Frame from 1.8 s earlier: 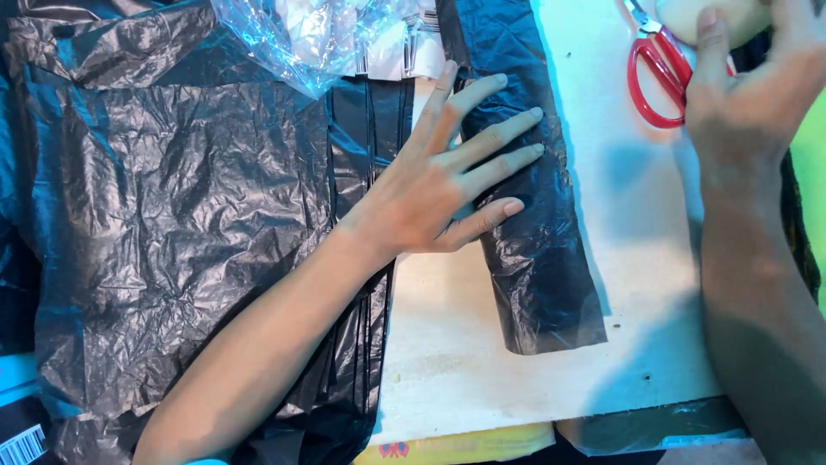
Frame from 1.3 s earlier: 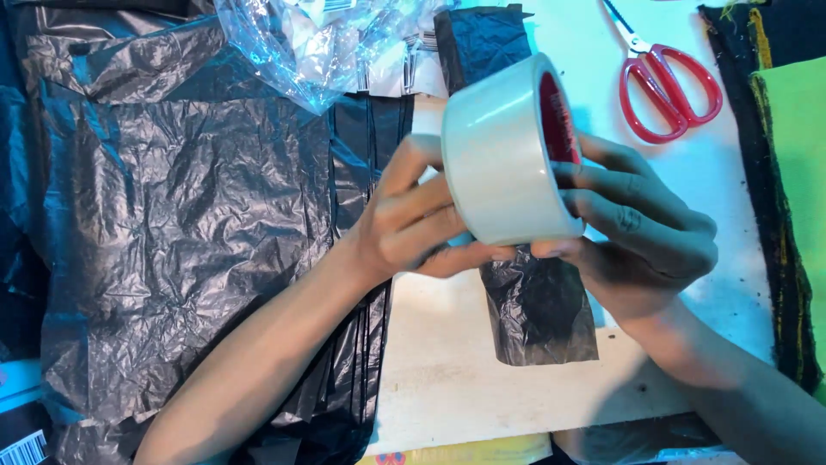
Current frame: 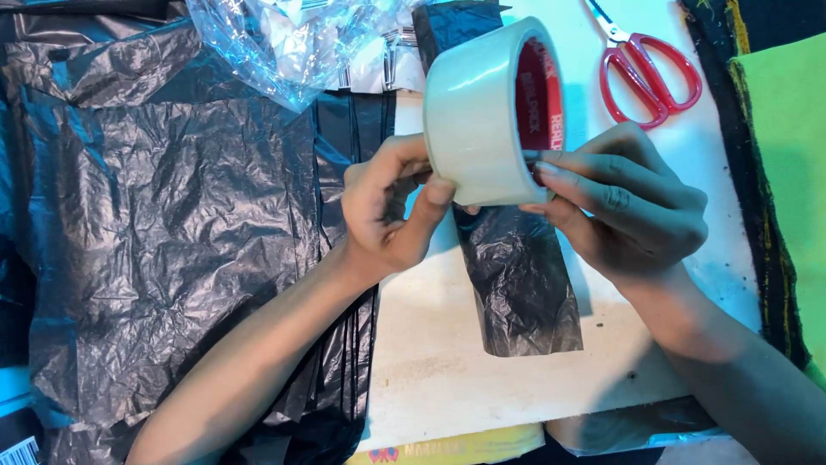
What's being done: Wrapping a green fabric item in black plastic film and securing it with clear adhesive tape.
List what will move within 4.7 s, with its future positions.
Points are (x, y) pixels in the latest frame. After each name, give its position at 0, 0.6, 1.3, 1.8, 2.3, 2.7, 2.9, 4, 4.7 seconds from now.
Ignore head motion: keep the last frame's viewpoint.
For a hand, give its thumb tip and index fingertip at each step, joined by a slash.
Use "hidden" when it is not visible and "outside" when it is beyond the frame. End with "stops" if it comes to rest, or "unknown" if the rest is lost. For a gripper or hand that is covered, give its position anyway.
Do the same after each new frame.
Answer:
roll of clear adhesive tape: (494, 116) (514, 139) (552, 200) (562, 191) (549, 195) (485, 205) (475, 197) (457, 178) (467, 211)
left hand: (442, 186)/(453, 152) (509, 236)/(491, 191) (506, 236)/(498, 248) (515, 208)/(529, 212) (498, 289)/(506, 242) (492, 301)/(484, 269) (476, 268)/(469, 260) (478, 239)/(467, 232) (512, 293)/(443, 262)
right hand: (525, 200)/(543, 177) (535, 230)/(569, 192) (546, 257)/(581, 212) (611, 290)/(601, 226) (553, 283)/(606, 204) (534, 295)/(566, 195) (522, 275)/(573, 170) (519, 223)/(540, 200) (544, 239)/(521, 211)

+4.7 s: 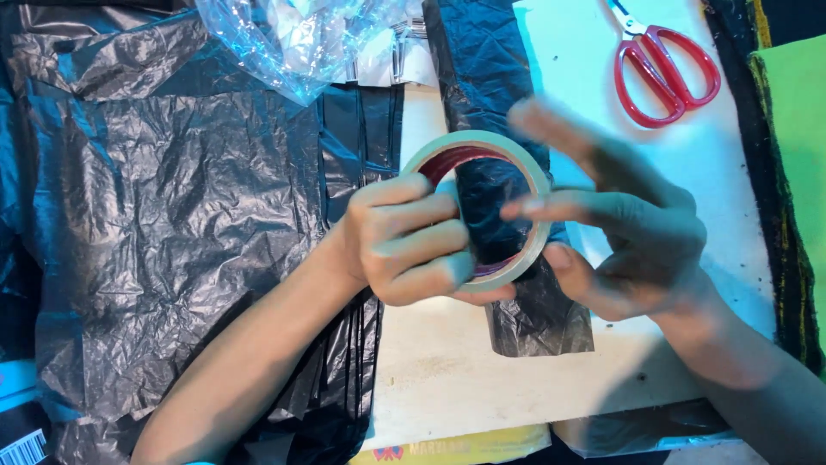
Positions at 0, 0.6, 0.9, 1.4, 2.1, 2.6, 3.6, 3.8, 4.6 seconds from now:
roll of clear adhesive tape: (475, 211) (490, 176) (508, 146) (498, 158) (495, 171) (493, 180) (489, 159) (488, 159) (474, 169)
left hand: (519, 293)/(449, 261) (394, 238)/(402, 158) (491, 270)/(520, 195) (458, 234)/(463, 201) (498, 266)/(504, 224) (499, 277)/(498, 235) (466, 259)/(468, 200) (469, 256)/(467, 200) (389, 261)/(415, 119)
right hand: (553, 238)/(529, 209) (560, 244)/(553, 209) (556, 228)/(545, 219) (576, 200)/(621, 102) (563, 222)/(536, 207) (566, 232)/(538, 217) (533, 217)/(529, 183) (530, 218)/(526, 181) (511, 251)/(531, 205)

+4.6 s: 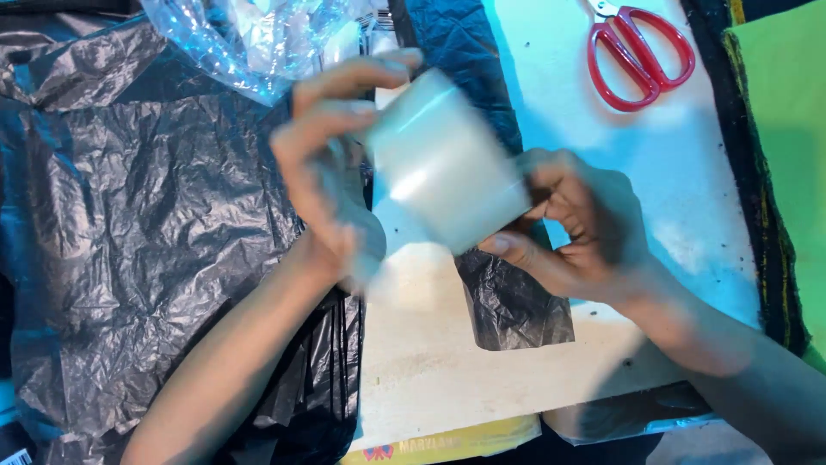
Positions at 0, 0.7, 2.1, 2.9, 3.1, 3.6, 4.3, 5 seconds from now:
roll of clear adhesive tape: (445, 163) (445, 183) (443, 186) (447, 187) (448, 188) (445, 185) stops
left hand: (359, 262)/(377, 114) (453, 266)/(407, 225) (458, 268)/(404, 217) (494, 230)/(459, 188) (464, 272)/(415, 217) (459, 274)/(407, 216) (458, 272)/(410, 217) (459, 262)/(405, 217)
right hand: (490, 244)/(509, 197) (498, 236)/(496, 153) (503, 217)/(486, 205) (509, 227)/(488, 203) (527, 195)/(492, 204) (520, 216)/(486, 201) (509, 220)/(490, 212) (504, 216)/(485, 207)

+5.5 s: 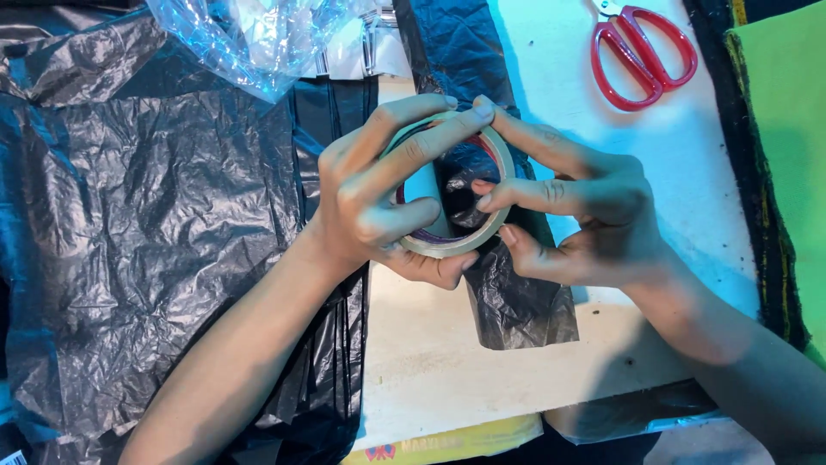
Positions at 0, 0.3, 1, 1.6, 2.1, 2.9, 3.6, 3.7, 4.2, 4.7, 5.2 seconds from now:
roll of clear adhesive tape: (445, 183) (444, 185) (441, 183) (441, 181) (441, 181) (438, 177) (436, 175) (437, 176) (462, 156) (445, 160) (435, 139)
left hand: (464, 262)/(408, 217) (462, 260)/(401, 220) (462, 264)/(406, 216) (460, 263)/(405, 216) (459, 258)/(410, 213) (452, 272)/(403, 213) (452, 261)/(400, 213) (456, 261)/(402, 212) (456, 288)/(404, 143) (481, 241)/(450, 120) (496, 192)/(445, 96)
right hand: (501, 216)/(484, 203) (506, 215)/(483, 207) (499, 219)/(479, 201) (497, 217)/(473, 194) (496, 220)/(480, 196) (489, 225)/(485, 197) (496, 217)/(472, 194) (497, 213)/(472, 195) (545, 192)/(525, 143) (492, 230)/(490, 200) (501, 175)/(510, 157)

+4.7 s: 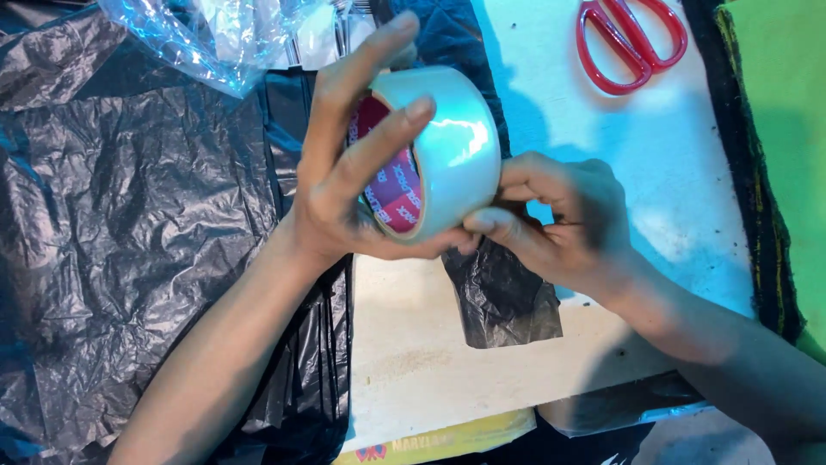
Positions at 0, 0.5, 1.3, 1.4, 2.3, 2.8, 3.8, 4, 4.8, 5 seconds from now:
roll of clear adhesive tape: (423, 155) (412, 133) (414, 132) (415, 132) (424, 140) (410, 127) (425, 139) (416, 131) stops
left hand: (465, 239)/(424, 114) (481, 187)/(419, 87) (481, 182)/(418, 71) (481, 181)/(421, 74) (482, 195)/(449, 84) (475, 168)/(421, 58) (483, 191)/(441, 70) (472, 182)/(426, 69) (484, 178)/(441, 69) (472, 186)/(441, 67)
right hand: (476, 228)/(474, 196) (485, 169)/(493, 150) (506, 145)/(510, 138) (491, 149)/(507, 130) (500, 149)/(505, 148) (485, 141)/(491, 111) (501, 154)/(505, 149) (497, 156)/(502, 149) (491, 140)/(499, 135) (491, 145)/(491, 144)

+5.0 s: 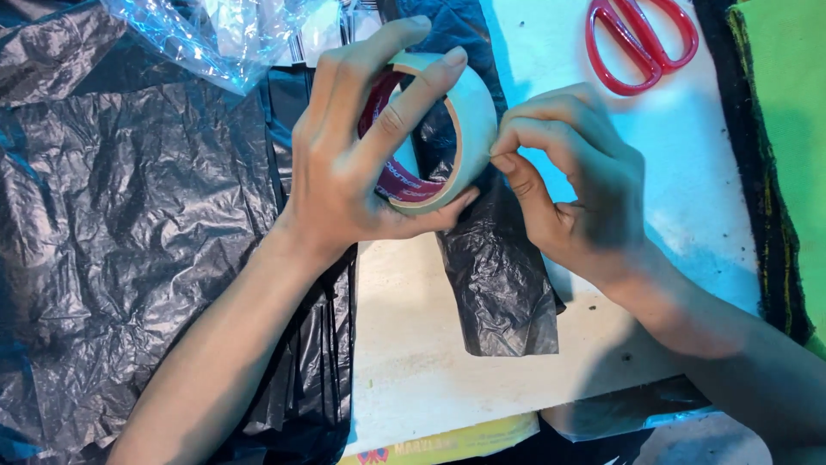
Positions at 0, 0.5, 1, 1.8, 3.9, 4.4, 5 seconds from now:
roll of clear adhesive tape: (426, 133) (421, 136) (425, 128) (427, 126) (367, 109) (379, 134) (364, 127)
red-handled scissors: (634, 30) (634, 30) (634, 30) (634, 30) (634, 30) (626, 41) (619, 52)
left hand: (481, 190)/(452, 67) (468, 203)/(449, 73) (486, 180)/(447, 63) (492, 174)/(460, 65) (383, 121)/(372, 90) (380, 158)/(432, 115) (375, 103)/(391, 34)
right hand: (501, 148)/(501, 147) (494, 157)/(498, 169) (485, 158)/(502, 152) (496, 141)/(504, 140) unknown

